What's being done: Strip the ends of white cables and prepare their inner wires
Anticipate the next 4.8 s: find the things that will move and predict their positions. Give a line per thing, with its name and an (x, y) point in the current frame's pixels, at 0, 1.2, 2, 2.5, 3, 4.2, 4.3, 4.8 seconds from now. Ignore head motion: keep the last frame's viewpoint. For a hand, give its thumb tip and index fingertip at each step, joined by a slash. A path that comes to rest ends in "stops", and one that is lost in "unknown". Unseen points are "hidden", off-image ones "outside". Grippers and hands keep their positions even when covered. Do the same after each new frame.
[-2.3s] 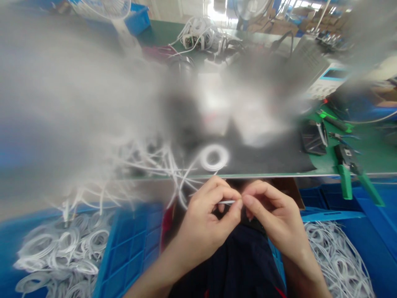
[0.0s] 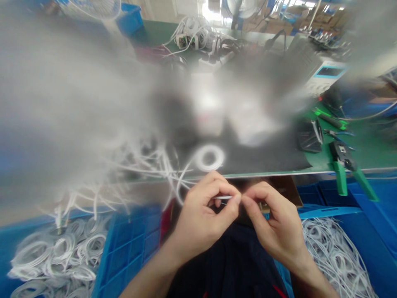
coiled white cable: (210, 157) (211, 157) (222, 155) (235, 154) (232, 155) stops
green-handled crimping tool: (346, 163) (346, 163) (346, 163) (346, 163) (347, 169) (317, 184) stops
left hand: (236, 197)/(239, 204) (244, 195)/(243, 202) (291, 178)/(294, 184) (304, 169)/(305, 176) (299, 167)/(298, 173) (306, 181)/(311, 188) stops
right hand: (244, 198)/(247, 206) (249, 193)/(250, 204) (298, 180)/(296, 187) (335, 172)/(341, 169) (343, 176)/(341, 178) (299, 198)/(304, 202) (299, 199)/(304, 202) (302, 197)/(306, 201)

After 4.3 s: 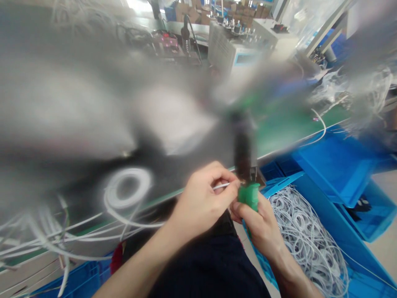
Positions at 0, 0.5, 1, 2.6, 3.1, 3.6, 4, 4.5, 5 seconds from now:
coiled white cable: (128, 190) (128, 189) (128, 189) (106, 197) (95, 201) (89, 203) (95, 202) (101, 201) (102, 200)
green-handled crimping tool: (247, 182) (247, 182) (248, 182) (279, 156) (274, 144) (273, 148) stops
left hand: (235, 184)/(240, 191) (235, 183)/(239, 190) (235, 184)/(238, 191) (191, 190)/(194, 201) (156, 218)/(160, 234) (138, 234)/(145, 253) (135, 231)/(142, 244) (147, 220)/(154, 232) (150, 224)/(156, 233)
right hand: (235, 204)/(240, 205) (236, 202)/(241, 204) (238, 203)/(241, 204) (269, 167)/(289, 158) (267, 155)/(285, 145) (193, 138)/(195, 138) (194, 141)/(198, 142) (150, 223)/(156, 215) (156, 220)/(156, 221)

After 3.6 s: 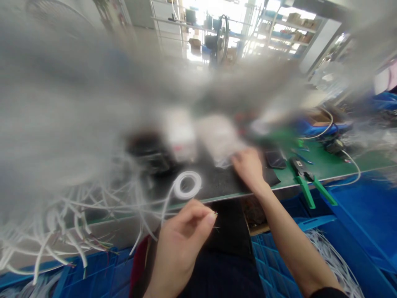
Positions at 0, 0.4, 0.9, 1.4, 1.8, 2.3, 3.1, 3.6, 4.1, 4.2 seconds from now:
coiled white cable: (187, 185) (183, 186) (185, 186) (185, 186) (183, 186) (182, 186) (180, 187) stops
clear plastic connector plug: hidden hidden (215, 208) (216, 207) (218, 212) (219, 216) (218, 225) stops
left hand: (212, 212)/(213, 228) (205, 212)/(208, 224) (211, 208)/(214, 218) (211, 211)/(216, 218) (211, 215)/(216, 225) (212, 220)/(217, 229) (207, 232)/(214, 233) (207, 232)/(211, 230) (207, 231)/(212, 226) (207, 231)/(211, 226)
right hand: (234, 157)/(234, 157) (238, 159)/(239, 161) (217, 208)/(218, 205) (220, 208)/(217, 210) (218, 212)/(216, 211) (223, 214)/(220, 210) (219, 228)/(216, 227) (218, 229)/(214, 230) (220, 226)/(218, 227) (219, 227)/(216, 227)

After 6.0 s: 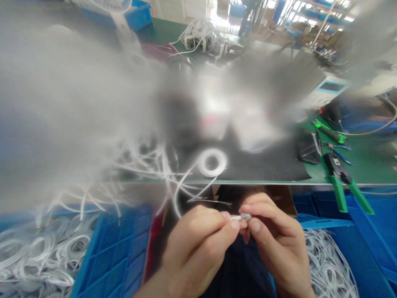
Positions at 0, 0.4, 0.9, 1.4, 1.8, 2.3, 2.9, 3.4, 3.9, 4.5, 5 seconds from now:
coiled white cable: (212, 162) (212, 162) (212, 162) (211, 163) (211, 163) (210, 163) (210, 163) (211, 163) (210, 164) (205, 161) (202, 160)
clear plastic connector plug: (246, 218) (245, 221) (243, 210) (228, 191) (228, 190) (228, 192) (229, 195) (228, 198) (227, 198) (200, 163) (185, 160)
left hand: (229, 225)/(238, 225) (229, 233)/(235, 238) (235, 212)/(234, 213) (226, 192)/(217, 204) (225, 196)/(217, 204) (230, 200)/(229, 185) (230, 204)/(229, 189) (230, 204)/(232, 197) (229, 207)/(229, 199) (204, 209)/(206, 211) (196, 213)/(200, 213)
right hand: (248, 224)/(244, 215) (248, 224)/(241, 216) (243, 215)/(243, 212) (228, 206)/(223, 203) (227, 200)/(226, 208) (229, 205)/(224, 210) (230, 208)/(225, 211) (229, 208)/(224, 197) (228, 208)/(223, 209) (201, 164)/(195, 176) (186, 174)/(185, 172)

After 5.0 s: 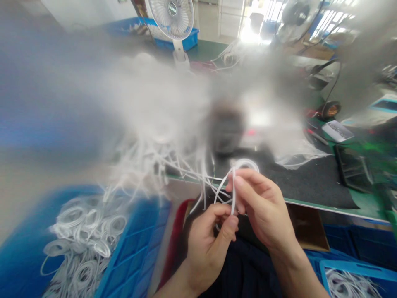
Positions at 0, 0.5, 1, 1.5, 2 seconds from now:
coiled white cable: (244, 168) (245, 166) (226, 177) (226, 177) (226, 174)
clear plastic connector plug: (233, 166) (219, 161) hidden hidden hidden
left hand: (232, 217)/(235, 219) (224, 198)/(232, 217) (223, 183)/(231, 198) (225, 181)/(232, 196) (223, 177)/(231, 190)
right hand: (234, 179)/(231, 177) (218, 168)/(221, 180) (226, 162)/(226, 172) (227, 161)/(226, 171) (227, 158)/(225, 168)

